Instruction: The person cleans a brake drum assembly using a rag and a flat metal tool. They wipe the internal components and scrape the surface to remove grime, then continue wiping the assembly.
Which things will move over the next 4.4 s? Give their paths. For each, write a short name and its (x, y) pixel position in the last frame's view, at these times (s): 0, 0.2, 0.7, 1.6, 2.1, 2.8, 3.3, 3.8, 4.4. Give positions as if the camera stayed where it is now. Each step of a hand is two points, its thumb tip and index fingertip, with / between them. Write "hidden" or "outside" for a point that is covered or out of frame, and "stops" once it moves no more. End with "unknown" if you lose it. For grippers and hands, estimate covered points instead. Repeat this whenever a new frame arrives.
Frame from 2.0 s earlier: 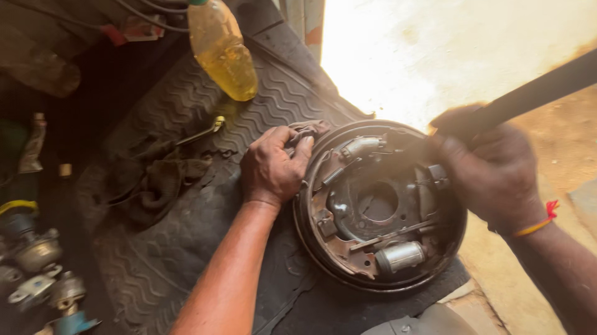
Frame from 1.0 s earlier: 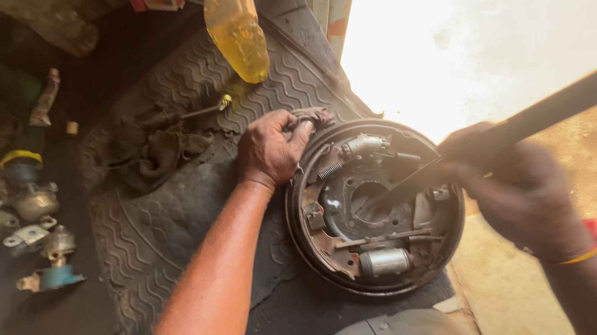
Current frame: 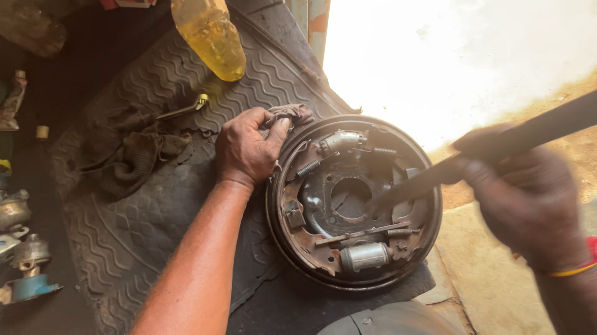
long flat dark metal bar: (518, 140) (517, 151) (549, 152) (500, 165) (501, 176) (505, 169) (546, 183) (500, 175) (568, 154)
dirty grey-brown rag: (288, 115) (287, 116) (287, 115) (279, 105) (279, 110) (282, 112) stops
left hand: (287, 120)/(274, 125) (284, 121)/(272, 123) (284, 117)/(271, 124) (278, 115)/(265, 115) (280, 117)/(267, 119) (281, 117)/(270, 117) stops
right hand: (468, 163)/(456, 152) (449, 185)/(446, 176) (466, 173)/(468, 162) (404, 194)/(401, 186) (398, 201)/(396, 191) (406, 196)/(402, 188) (412, 197)/(413, 189) (380, 203)/(382, 195) (423, 170)/(430, 165)

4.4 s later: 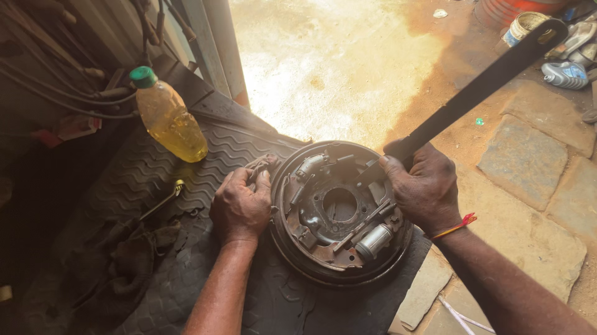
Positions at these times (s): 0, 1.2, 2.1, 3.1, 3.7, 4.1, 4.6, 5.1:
long flat dark metal bar: (462, 102) (397, 105) (382, 117) (463, 112) (474, 108) (475, 107) (470, 108) (475, 108)
dirty grey-brown rag: (261, 166) (261, 165) (260, 164) (356, 184) (371, 188) (347, 206) (345, 205) (357, 170)
left hand: (263, 173)/(254, 179) (263, 172)/(255, 177) (263, 171)/(255, 179) (340, 205)/(344, 179) (367, 226)/(379, 203) (342, 238)/(351, 229) (359, 259)/(355, 221) (354, 189)/(361, 173)
right hand: (386, 157)/(388, 152) (345, 157)/(338, 158) (346, 178)/(337, 171) (389, 136)/(391, 128) stops

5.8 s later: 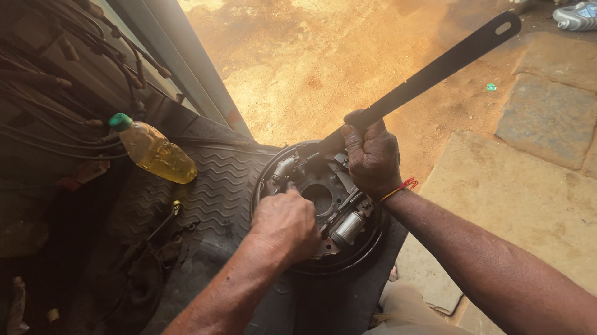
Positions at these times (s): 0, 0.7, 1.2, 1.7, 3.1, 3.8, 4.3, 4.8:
dirty grey-brown rag: (290, 188) (329, 184) (317, 159) (302, 129) (280, 222) (287, 197) (292, 188) (329, 209)
left hand: (306, 226)/(296, 225) (334, 188)/(321, 184) (326, 221)/(318, 212) (310, 165)/(301, 168) (270, 215)/(263, 213) (339, 185)/(318, 175) (325, 201)/(329, 196) (313, 214)/(322, 201)

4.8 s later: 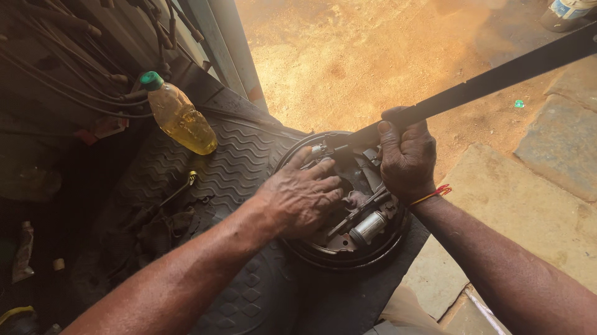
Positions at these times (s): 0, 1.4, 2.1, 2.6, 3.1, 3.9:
long flat dark metal bar: (471, 90) (473, 79) (480, 77) (217, 220) stops
dirty grey-brown rag: (350, 203) (362, 173) (261, 224) (117, 301) (317, 205) (319, 173)
left hand: (334, 206)/(343, 194) (351, 200)/(360, 189) (194, 234)/(215, 231) outside (240, 184)/(237, 172) (283, 146)/(278, 154)
right hand: (385, 123)/(386, 117) (386, 119)/(386, 114) (381, 122)/(379, 118) (219, 247)/(226, 217) (354, 154)/(344, 158) (299, 259)/(311, 193)

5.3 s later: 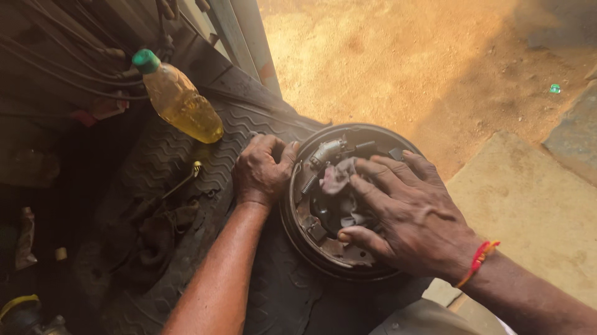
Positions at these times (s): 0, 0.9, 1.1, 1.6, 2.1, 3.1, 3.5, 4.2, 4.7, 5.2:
dirty grey-brown rag: (341, 181) (336, 176) (325, 197) (354, 184) (337, 194) (333, 210) (335, 200) (348, 204) (341, 204) (346, 207)
left hand: (294, 145)/(281, 153) (293, 142)/(281, 150) (295, 128)/(292, 133) (353, 127)/(339, 125) (357, 126)/(339, 122) (359, 124)/(340, 122) (357, 123)/(337, 120) stops
right hand: (340, 236)/(351, 173) (328, 215)/(342, 162) (334, 217)/(339, 176) (360, 191)/(368, 168) (351, 199)/(350, 200) (348, 244)/(317, 190) (353, 245)/(313, 198) (371, 230)/(342, 208) (346, 271)/(320, 225) (363, 321)/(334, 226)

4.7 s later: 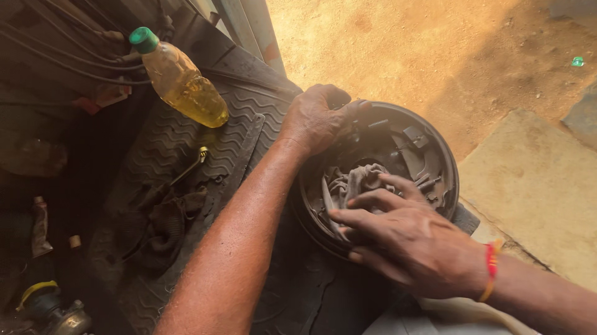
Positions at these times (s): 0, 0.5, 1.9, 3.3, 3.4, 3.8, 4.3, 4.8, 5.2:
dirty grey-brown rag: (351, 188) (357, 191) (360, 195) (474, 170) (561, 149) (397, 185) (322, 129) (394, 150) (382, 152)
left hand: (363, 102)/(343, 102) (364, 105)/(344, 105) (366, 106)/(340, 110) (361, 106)/(336, 109) (360, 107)/(336, 108) (368, 154)/(371, 154) (372, 129)/(382, 135) (447, 198)/(418, 152) (459, 208)/(424, 158)
right hand: (356, 257)/(329, 210) (374, 308)/(344, 212) (384, 236)/(367, 221) (519, 170)/(511, 153) outside (430, 193)/(420, 151) (458, 174)/(459, 156) (445, 158)/(443, 139) (461, 150)/(443, 131)

